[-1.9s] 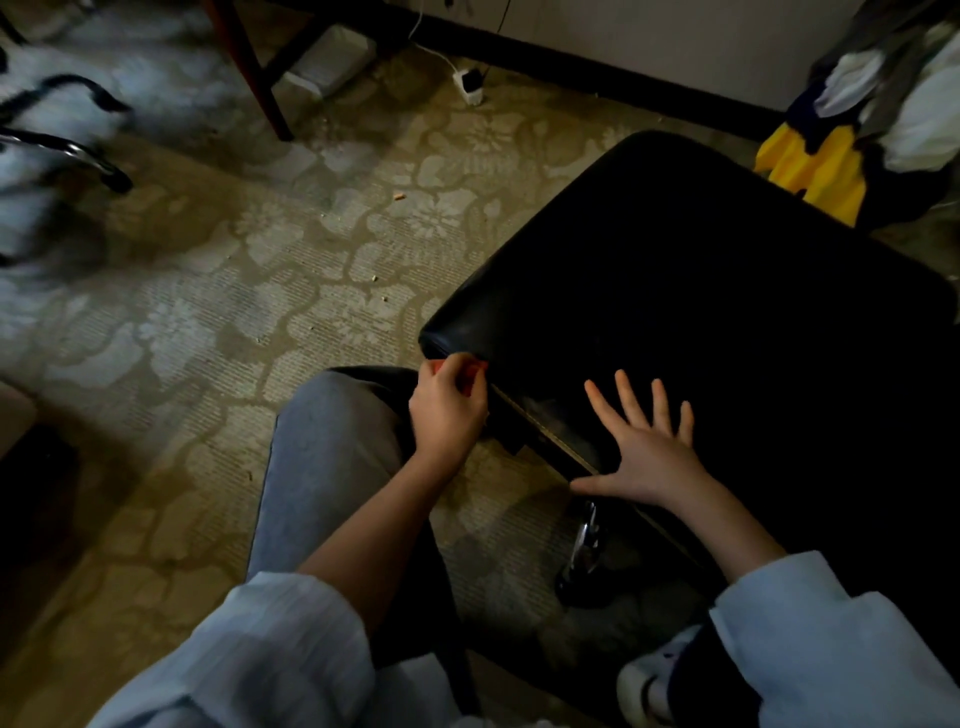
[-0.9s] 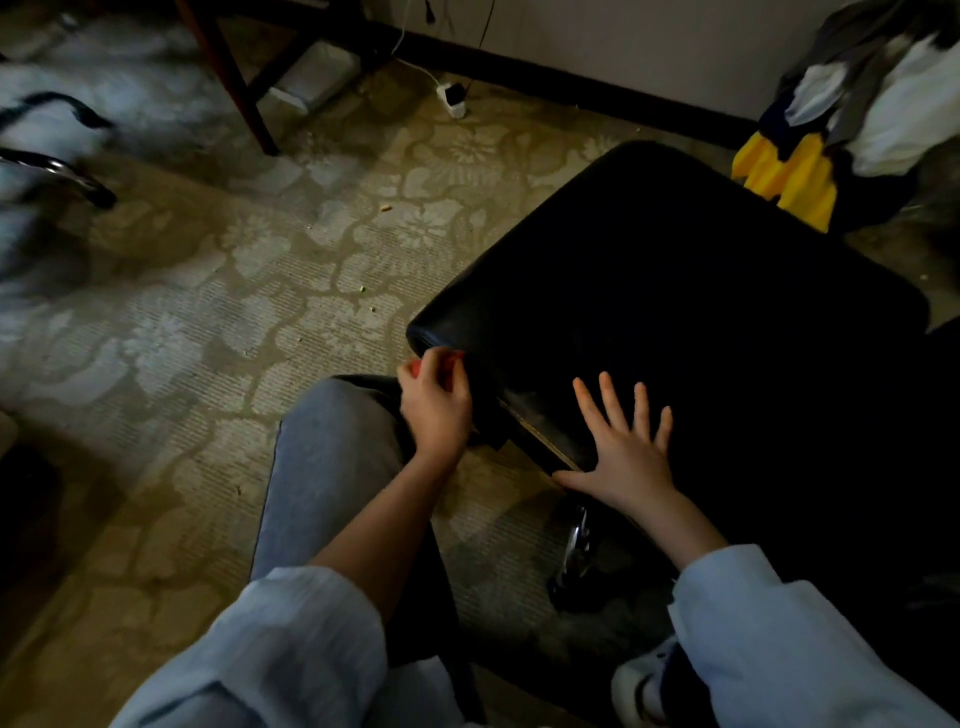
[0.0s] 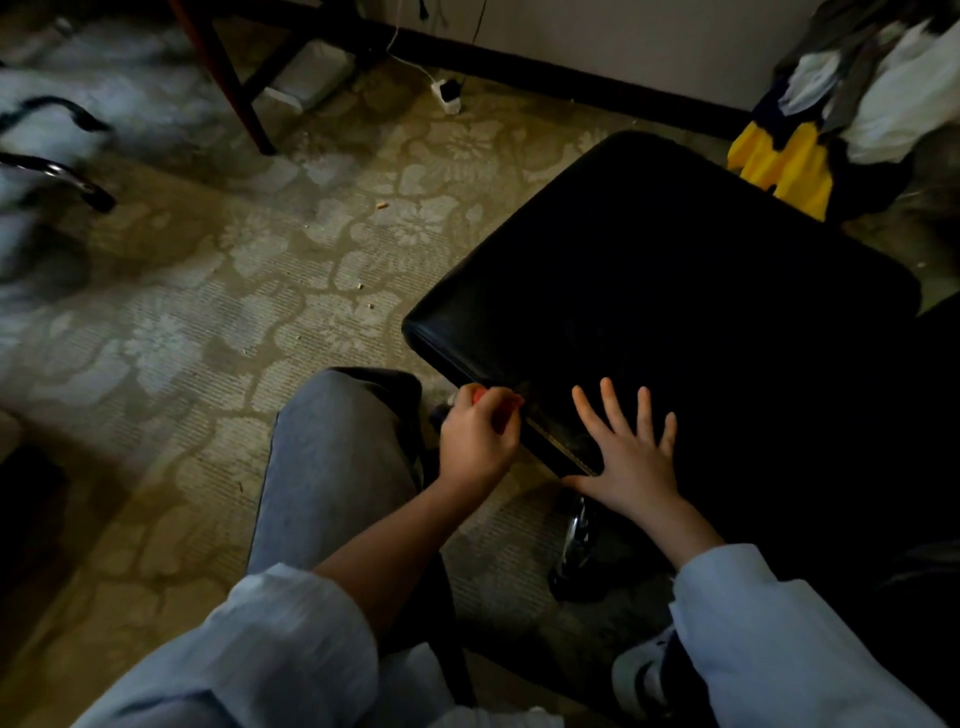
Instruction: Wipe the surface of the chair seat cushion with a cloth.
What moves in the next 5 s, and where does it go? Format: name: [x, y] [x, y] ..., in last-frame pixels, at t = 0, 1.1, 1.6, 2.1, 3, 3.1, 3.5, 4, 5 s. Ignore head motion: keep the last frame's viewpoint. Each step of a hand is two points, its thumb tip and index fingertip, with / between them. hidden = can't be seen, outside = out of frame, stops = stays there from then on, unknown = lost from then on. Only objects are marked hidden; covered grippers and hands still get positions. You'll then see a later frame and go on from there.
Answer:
red cloth: [495, 399] [486, 377] [464, 392] [539, 449] [533, 436] [544, 443] [580, 472] [540, 456] [521, 420]
black leather swivel chair: [667, 318] [667, 318] [667, 318] [667, 318] [667, 318] [667, 318] [667, 318] [675, 338] [686, 335]
left hand: [517, 408]/[514, 392] [514, 384]/[506, 370] [490, 390]/[485, 377] [571, 465]/[570, 447] [563, 448]/[554, 422] [567, 449]/[557, 426] [602, 477]/[598, 455] [618, 457]/[618, 435] [618, 426]/[620, 401]
right hand: [560, 470]/[585, 379] [580, 490]/[618, 399] [596, 498]/[639, 410] [608, 505]/[642, 419] [666, 540]/[714, 463] [673, 544]/[710, 467] [686, 541]/[714, 468] [661, 533]/[691, 466] [639, 528]/[671, 463]

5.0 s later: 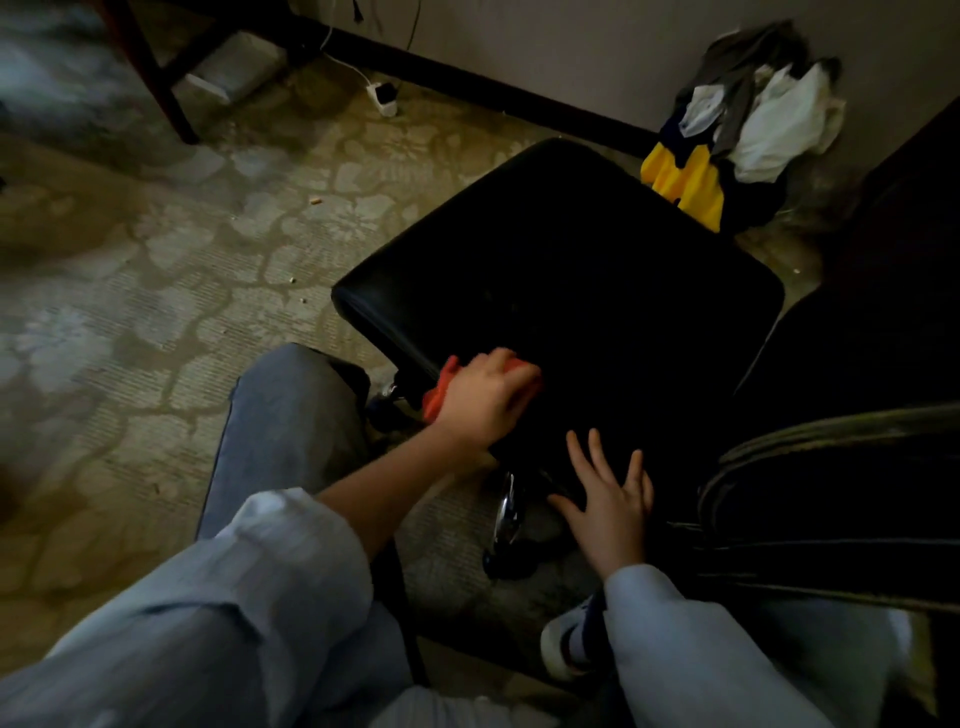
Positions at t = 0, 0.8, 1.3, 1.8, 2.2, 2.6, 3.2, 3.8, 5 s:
red cloth: [444, 390] [421, 458] [436, 503] [471, 419] [461, 501] [509, 453] [522, 480] [500, 445] [526, 468]
black leather swivel chair: [600, 323] [601, 325] [603, 326] [602, 335] [603, 342] [605, 342] [630, 356] [635, 365] [639, 351]
left hand: [531, 392]/[533, 371] [493, 445]/[491, 428] [523, 473]/[524, 451] [488, 426]/[481, 409] [546, 490]/[544, 467] [524, 456]/[513, 441] [594, 520]/[604, 494] [543, 508]/[570, 494] [595, 516]/[602, 500]
right hand: [551, 485]/[577, 424] [530, 477]/[559, 417] [535, 480]/[560, 418] [544, 507]/[577, 439] [559, 511]/[588, 440] [567, 516]/[594, 445] [622, 562]/[644, 491] [669, 589]/[663, 554] [652, 620]/[638, 538]

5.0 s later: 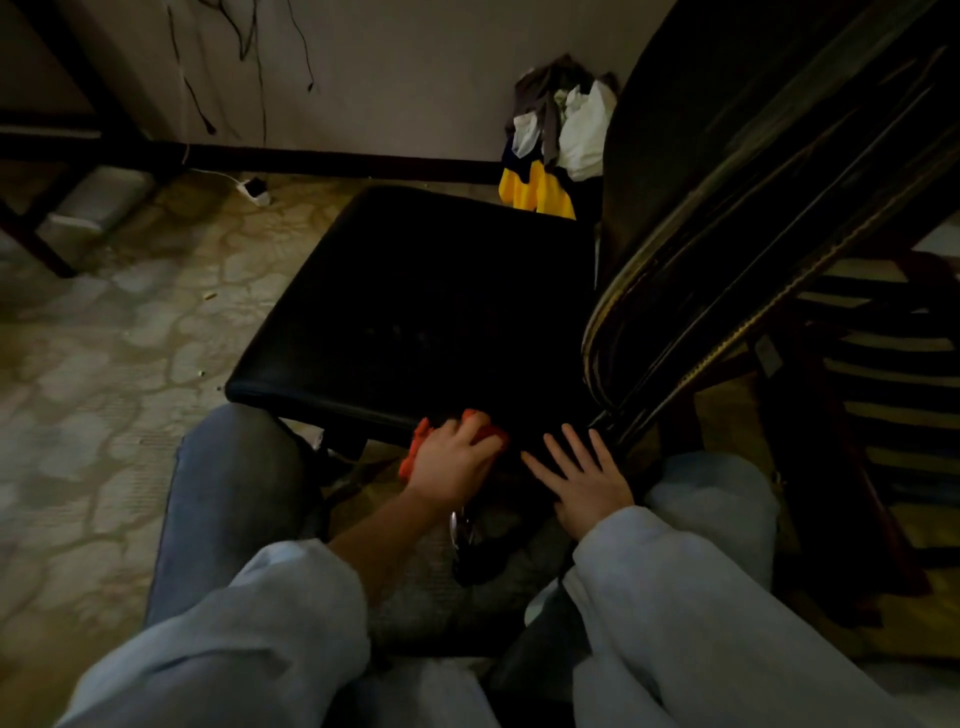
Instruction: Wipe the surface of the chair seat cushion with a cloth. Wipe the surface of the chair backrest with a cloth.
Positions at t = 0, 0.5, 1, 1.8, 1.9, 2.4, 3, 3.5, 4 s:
red cloth: [425, 441] [378, 446] [350, 397] [288, 392] [318, 395] [515, 389] [790, 50] [722, 128] outside
black leather swivel chair: [502, 330] [502, 330] [502, 330] [502, 330] [502, 330] [502, 330] [572, 215] [581, 178] [601, 132]
left hand: [493, 461]/[498, 448] [438, 423]/[435, 406] [416, 362]/[412, 345] [311, 390]/[297, 379] [344, 398]/[332, 380] [530, 394]/[534, 375] [882, 21]/[866, 9] [793, 102]/[795, 102] [902, 35]/[913, 16]
right hand: [576, 538]/[546, 474] [536, 502]/[512, 438] [526, 476]/[511, 424] [512, 487]/[495, 428] [509, 494]/[492, 433] [541, 434]/[533, 390] [841, 163]/[869, 101] [848, 137]/[919, 4] [872, 133]/outside

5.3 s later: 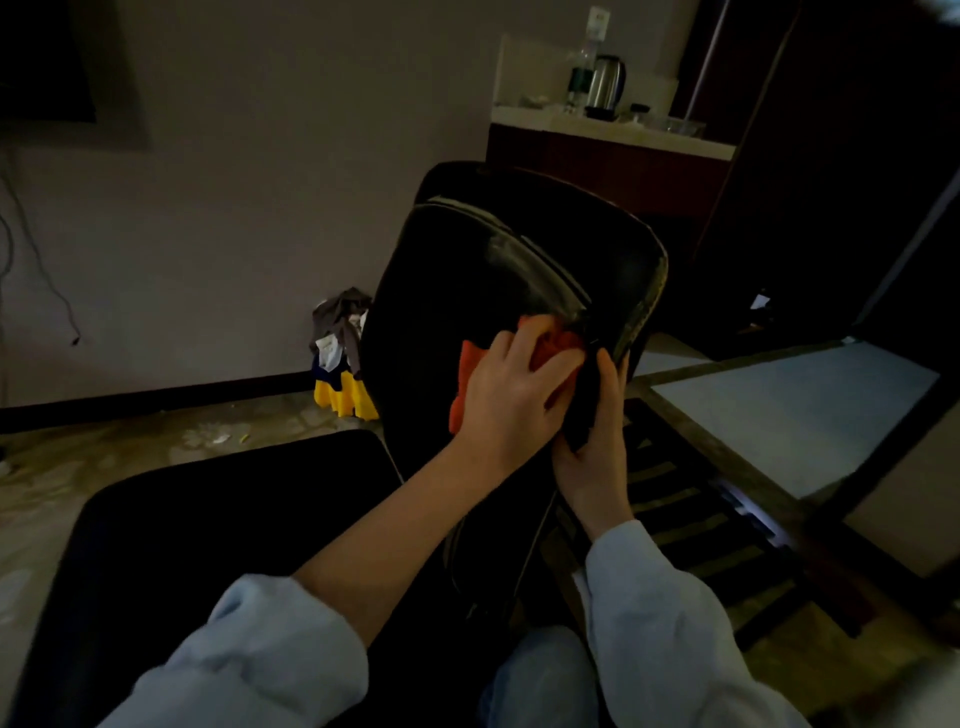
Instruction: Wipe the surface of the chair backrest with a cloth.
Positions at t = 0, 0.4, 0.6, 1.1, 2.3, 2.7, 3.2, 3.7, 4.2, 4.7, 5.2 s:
red cloth: [510, 365] [509, 367] [537, 336] [483, 399] [468, 441] [433, 465] [439, 495] [449, 477] [415, 557] [430, 535] [438, 624]
black leather swivel chair: [413, 443] [352, 517] stops
left hand: [574, 374]/[578, 349] [536, 368]/[537, 347] [570, 333]/[567, 320] [509, 379]/[513, 370] [487, 448]/[498, 432] [453, 465]/[461, 450] [456, 500]/[463, 480] [467, 480]/[474, 460] [435, 557]/[439, 540] [444, 538]/[449, 521] [443, 611]/[449, 602]
right hand: [553, 411]/[598, 348] [552, 413]/[593, 353] [556, 417]/[596, 356] [530, 437]/[550, 371] [499, 482]/[527, 412] [491, 502]/[514, 432] [481, 508]/[510, 436] [478, 541]/[499, 461] [456, 553]/[486, 483] [470, 553]/[487, 481] [475, 572]/[484, 502]

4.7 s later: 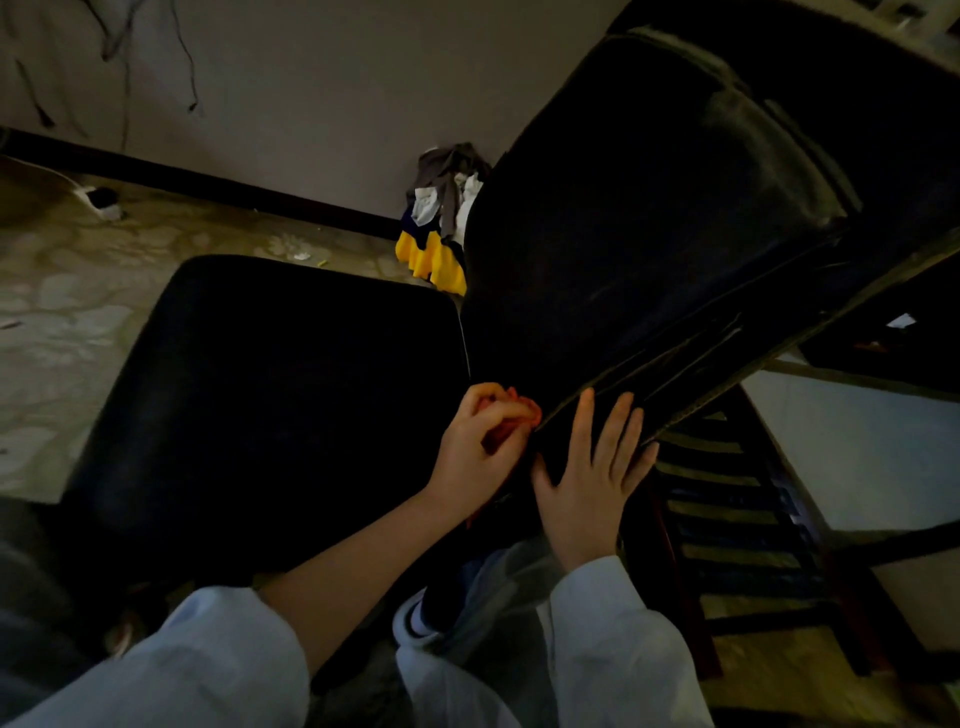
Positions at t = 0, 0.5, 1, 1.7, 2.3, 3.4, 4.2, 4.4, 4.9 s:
red cloth: [510, 416] [478, 497] [486, 463] [582, 360] [594, 355] [576, 356] [618, 319] [578, 346] [597, 339]
black leather swivel chair: [450, 375] [450, 375] [450, 375] [492, 364] [504, 360] [583, 371] [603, 391] [589, 377] [588, 378]
left hand: [522, 424]/[535, 410] [487, 489]/[495, 483] [496, 453]/[505, 439] [628, 379]/[632, 367] [638, 362]/[647, 327] [657, 395]/[666, 369] [742, 337]/[752, 317] [687, 374]/[695, 362] [713, 351]/[719, 323]
right hand: [543, 449]/[594, 386] [540, 469]/[578, 406] [532, 473]/[565, 408] [593, 462]/[628, 399] [595, 463]/[631, 400] [654, 395]/[796, 346] [658, 397]/[788, 366] [658, 399]/[787, 354] [652, 407]/[769, 358]

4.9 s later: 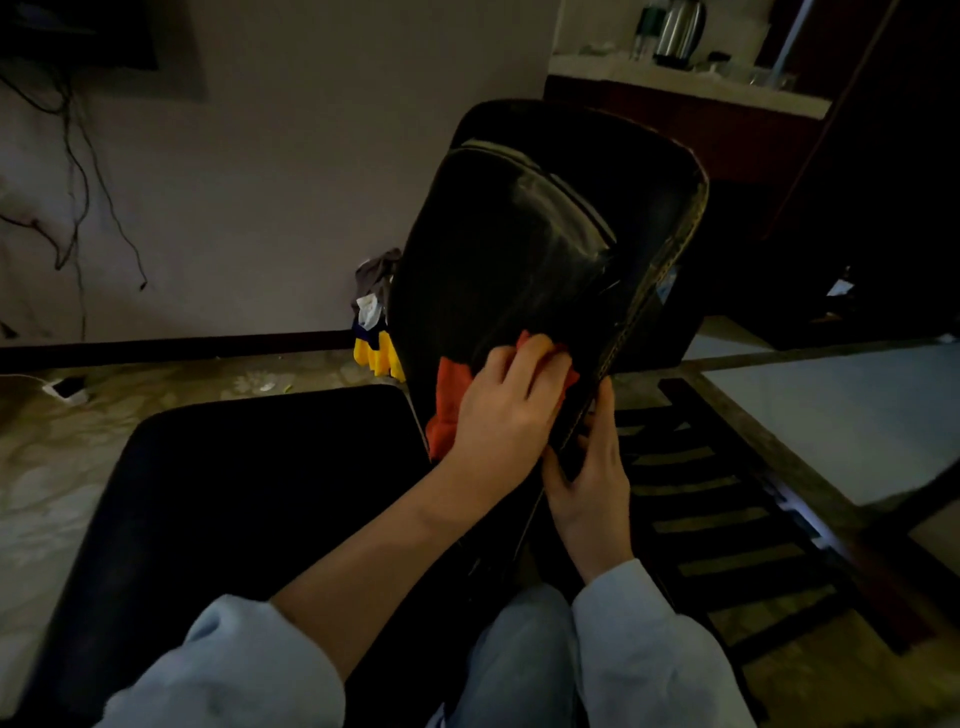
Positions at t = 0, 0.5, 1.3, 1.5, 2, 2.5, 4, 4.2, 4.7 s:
red cloth: [465, 395] [441, 459] [390, 496] [440, 466] [361, 546] [378, 539] [362, 568] [356, 607] [350, 587]
black leather swivel chair: [413, 435] [401, 428] [375, 449] [358, 457] [365, 476] [363, 473] [348, 502] [350, 514] [349, 513]
left hand: [561, 378]/[560, 352] [521, 450]/[528, 424] [470, 491]/[476, 465] [469, 463]/[466, 428] [429, 533]/[429, 503] [416, 531]/[414, 504] [390, 557]/[385, 544] [379, 591]/[376, 583] [382, 569]/[378, 551]
right hand: [539, 440]/[601, 370] [531, 460]/[567, 389] [528, 478]/[539, 417] [517, 497]/[530, 438] [488, 537]/[480, 472] [476, 555]/[459, 492] [452, 604]/[423, 540] [452, 602]/[425, 540] [446, 614]/[422, 552]

